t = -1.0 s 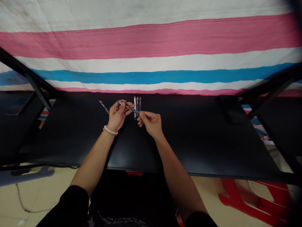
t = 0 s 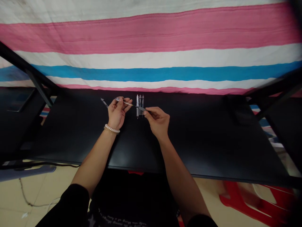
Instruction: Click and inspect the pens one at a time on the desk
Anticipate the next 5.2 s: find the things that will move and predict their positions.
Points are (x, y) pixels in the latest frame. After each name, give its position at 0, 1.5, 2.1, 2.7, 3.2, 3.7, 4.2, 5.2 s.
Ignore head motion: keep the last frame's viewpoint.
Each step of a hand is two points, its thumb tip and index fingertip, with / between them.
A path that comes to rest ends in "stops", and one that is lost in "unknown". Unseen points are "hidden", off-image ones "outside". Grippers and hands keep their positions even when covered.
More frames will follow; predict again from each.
dark grey click pen: (132, 105) (132, 106) (112, 111) (99, 106) (100, 106) (102, 106) stops
dark grey click pen: (143, 104) (143, 104) (143, 104) (143, 104) (147, 104) (147, 105) (128, 108) (130, 105)
left hand: (122, 97)/(122, 99) (127, 99)/(127, 100) (97, 97)/(105, 99) (103, 97)/(90, 97) unknown
right hand: (143, 111)/(144, 109) (141, 112)/(140, 113) (146, 110)/(143, 113) (142, 114)/(140, 111) (142, 114)/(142, 113) (147, 114)/(146, 113) (136, 114)/(133, 116) (141, 111)/(140, 107)

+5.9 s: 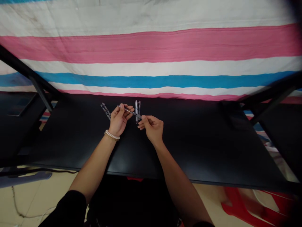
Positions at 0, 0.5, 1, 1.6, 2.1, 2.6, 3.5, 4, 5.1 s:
dark grey click pen: (132, 113) (130, 112) (131, 113) (103, 115) (102, 112) stops
dark grey click pen: (139, 110) (139, 110) (139, 110) (139, 110) (141, 111) (141, 107) (131, 112) stops
left hand: (123, 103)/(126, 106) (121, 102)/(124, 106) (120, 101)/(125, 105) (86, 101)/(94, 106) (92, 97)/(95, 99) (107, 100)/(104, 100) (123, 103)/(125, 106) (123, 103)/(125, 106) (114, 102)/(117, 104)
right hand: (140, 116)/(140, 116) (138, 118)/(138, 116) (137, 120)/(136, 118) (143, 116)/(142, 116) (140, 120)/(139, 119) (145, 114)/(145, 112) (138, 118)/(138, 115) (138, 118)/(138, 116) (141, 115)/(140, 114)

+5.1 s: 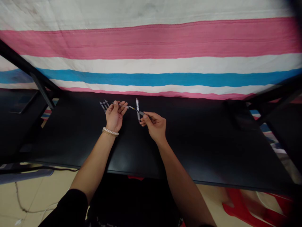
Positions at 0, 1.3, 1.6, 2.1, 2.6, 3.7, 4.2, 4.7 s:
dark grey click pen: (133, 108) (133, 111) (134, 111) (135, 113) (136, 115) (133, 112) stops
left hand: (116, 100)/(119, 102) (128, 102)/(129, 103) (128, 102)/(129, 103) (129, 102)/(130, 104) (131, 104)/(130, 102) (126, 101)/(122, 97) stops
right hand: (143, 114)/(142, 112) (143, 113)/(140, 120) (144, 112)/(139, 121) (138, 118)/(142, 118) (138, 119)/(138, 119) (139, 117)/(137, 119) (138, 118)/(138, 116) (139, 118)/(139, 115)

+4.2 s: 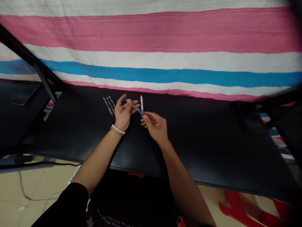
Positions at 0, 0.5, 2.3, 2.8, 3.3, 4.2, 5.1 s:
dark grey click pen: (137, 109) (137, 109) hidden hidden hidden (106, 111) (106, 111)
white click pen: (142, 106) (142, 106) (142, 107) (142, 108) (143, 109) (138, 106) (135, 106)

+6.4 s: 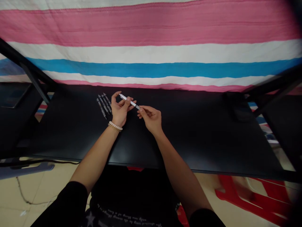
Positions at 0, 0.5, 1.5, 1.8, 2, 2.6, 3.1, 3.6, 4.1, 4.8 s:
white click pen: (131, 102) (131, 102) (132, 103) (132, 103) (132, 103) (131, 102) (131, 102) (131, 102) (121, 108) (109, 103)
left hand: (130, 97)/(121, 92) (130, 97)/(120, 91) (130, 97)/(128, 98) (131, 98)/(129, 99) (131, 97)/(129, 98) (129, 96)/(127, 98) (130, 96)/(128, 98) (131, 97)/(128, 98) (105, 92)/(112, 106) unknown
right hand: (139, 109)/(138, 106) (139, 109)/(139, 105) (140, 110)/(141, 108) (142, 108)/(141, 109) (140, 108)/(142, 105) (139, 109)/(139, 108) (139, 108)/(139, 107) (140, 110)/(138, 108) (139, 110)/(138, 111) (140, 109)/(139, 112)

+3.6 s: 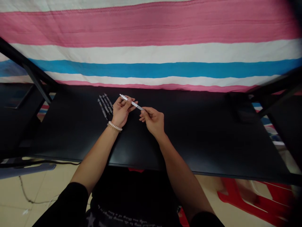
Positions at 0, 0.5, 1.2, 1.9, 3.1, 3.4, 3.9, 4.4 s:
dark grey click pen: (109, 102) (109, 102) (109, 102) (109, 102) (144, 98) stops
dark grey click pen: (108, 104) (108, 104) (108, 104) (108, 104) (142, 99) stops
dark grey click pen: (105, 105) (105, 105) (105, 105) (105, 105) (139, 99) stops
dark grey click pen: (103, 109) (103, 109) (103, 109) hidden (136, 100) stops
white click pen: (132, 103) (121, 109) (109, 103) (99, 99) (132, 100) stops
left hand: (132, 97)/(129, 99) (106, 93)/(113, 107) unknown
right hand: (141, 110)/(139, 109) (139, 110)/(139, 111) (140, 110)/(140, 113) (139, 112)/(139, 115) (141, 111)/(140, 106) (143, 112)/(139, 109) (142, 110)/(139, 106) (141, 110)/(139, 106)

